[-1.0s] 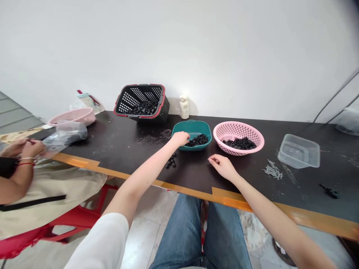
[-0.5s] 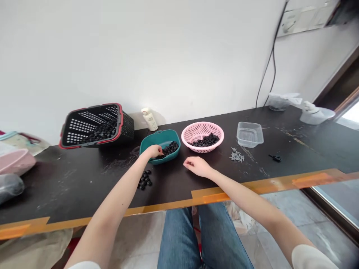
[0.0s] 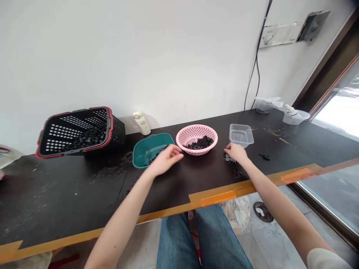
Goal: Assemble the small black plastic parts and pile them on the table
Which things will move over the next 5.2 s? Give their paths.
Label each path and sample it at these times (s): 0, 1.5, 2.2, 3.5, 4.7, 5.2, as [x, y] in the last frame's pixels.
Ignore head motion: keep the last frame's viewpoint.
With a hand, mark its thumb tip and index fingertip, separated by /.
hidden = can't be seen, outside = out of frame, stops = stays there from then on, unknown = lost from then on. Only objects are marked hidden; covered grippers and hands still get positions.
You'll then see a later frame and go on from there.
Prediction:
small black plastic base: [181, 153] [183, 160] stops
left hand: [181, 156]/[179, 153] [181, 159]/[184, 162] [181, 159]/[183, 161] [179, 158]/[183, 159] [181, 164]/[179, 160] [181, 163]/[180, 160]
right hand: [227, 150]/[228, 149] [185, 159]/[185, 156] [186, 160]/[184, 159] [179, 147]/[182, 146] [184, 159]/[184, 155] [184, 158]/[184, 155]

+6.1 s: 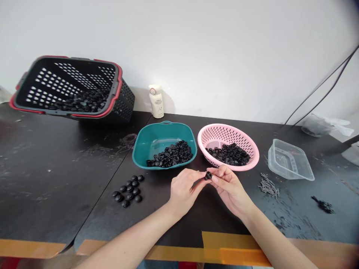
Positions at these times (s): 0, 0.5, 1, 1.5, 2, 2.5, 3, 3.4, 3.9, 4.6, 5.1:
left hand: [208, 182]/[207, 176] [206, 180]/[206, 176] [207, 178]/[208, 168] [208, 178]/[211, 168] [209, 180]/[212, 171] [211, 182]/[214, 170] [209, 181]/[212, 171] [207, 180]/[209, 173] [208, 180]/[208, 176] [208, 178]/[210, 168] [209, 180]/[210, 170]
right hand: [214, 179]/[220, 177] [212, 179]/[217, 175] [211, 180]/[213, 169] [216, 176]/[215, 171] [216, 177]/[216, 173] [215, 180]/[218, 176] [215, 181]/[215, 174] [215, 180]/[215, 174] [214, 179]/[213, 175] [214, 178]/[213, 171] [214, 178]/[213, 172]

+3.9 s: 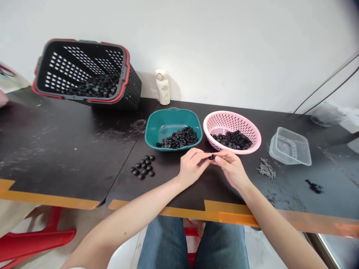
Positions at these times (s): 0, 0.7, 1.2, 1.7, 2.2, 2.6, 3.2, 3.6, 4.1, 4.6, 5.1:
small black plastic base: [212, 158] [212, 156] [212, 156] [213, 157] [213, 157] [212, 157] [213, 159] [212, 158] [214, 157] [211, 160] [208, 164]
round black plastic cap: [213, 158] [213, 156] [212, 156] [213, 157] [214, 157] [212, 157] [213, 159] [212, 158] [215, 157] [212, 160] [208, 164]
left hand: [210, 160]/[211, 156] [210, 158]/[213, 150] [211, 159]/[213, 151] [213, 161]/[213, 152] [212, 161]/[213, 152] [211, 160]/[213, 152] [212, 162]/[214, 154] [212, 161]/[213, 152] [211, 163]/[212, 151] [208, 163]/[208, 169] [203, 159]/[207, 166]
right hand: [215, 159]/[215, 156] [216, 158]/[215, 153] [216, 158]/[215, 153] [216, 158]/[216, 155] [217, 158]/[217, 157] [214, 158]/[209, 158] [216, 159]/[210, 161] [215, 158]/[212, 156] [215, 162]/[215, 156] [208, 170]/[211, 168] [207, 169]/[212, 162]

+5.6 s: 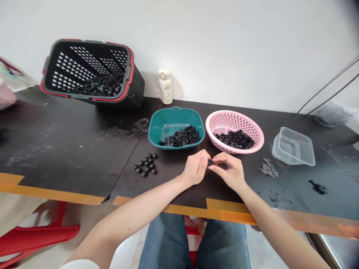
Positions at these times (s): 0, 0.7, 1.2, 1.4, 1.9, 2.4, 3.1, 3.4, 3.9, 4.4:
small black plastic base: [210, 162] [216, 154] stops
round black plastic cap: [210, 162] [218, 154] stops
left hand: [206, 158]/[209, 165] [214, 160]/[214, 152] [216, 161]/[214, 155] [216, 161]/[214, 156] [217, 162]/[215, 153] stops
right hand: [209, 168]/[212, 163] [221, 155]/[220, 150] [220, 155]/[219, 153] [220, 156]/[218, 152] [220, 157]/[219, 154] [219, 157]/[218, 156] [219, 156]/[219, 154] [219, 155]/[218, 155] [219, 155]/[214, 158] [219, 155]/[213, 159]

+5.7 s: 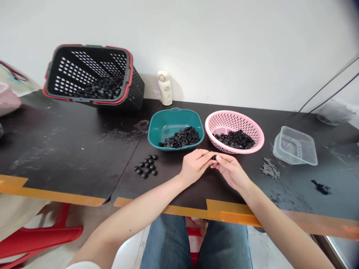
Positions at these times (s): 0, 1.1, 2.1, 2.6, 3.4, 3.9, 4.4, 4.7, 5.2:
small black plastic base: [214, 158] [204, 163] hidden hidden hidden hidden hidden hidden hidden
round black plastic cap: [215, 158] [205, 163] hidden hidden hidden hidden hidden hidden hidden
small black plastic base: hidden hidden hidden [218, 154] [209, 161] [208, 159] stops
small grey metal pin: hidden hidden hidden hidden [255, 164] [210, 161] [210, 158] stops
left hand: [213, 161]/[216, 153] [205, 168]/[204, 162] [182, 138]/[177, 135] [223, 163]/[223, 155] [215, 168]/[211, 161] [204, 158]/[205, 164] [210, 161]/[207, 157] [212, 163]/[209, 159] [212, 164]/[209, 160]
right hand: [216, 158]/[212, 158] [214, 159]/[208, 160] [227, 171]/[220, 168] [280, 177]/[275, 171] [256, 162]/[253, 163] [210, 160]/[210, 158] [213, 157]/[213, 157] [213, 157]/[213, 160] [211, 157]/[212, 160]

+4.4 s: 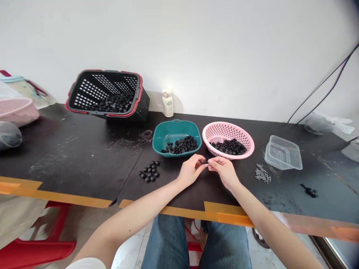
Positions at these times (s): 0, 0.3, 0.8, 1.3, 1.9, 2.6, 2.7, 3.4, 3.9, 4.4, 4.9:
round black plastic cap: hidden hidden hidden hidden hidden [214, 134] [216, 142] [208, 162] [207, 163] [207, 161] [203, 161]
right hand: [209, 161]/[209, 162] [209, 161]/[210, 164] [207, 162]/[209, 165] [209, 160]/[210, 166] [209, 143]/[210, 144] [215, 134]/[212, 132] [218, 143]/[216, 139] [210, 158]/[206, 160] [209, 160]/[207, 162] [208, 160]/[206, 162] [206, 161]/[201, 161]

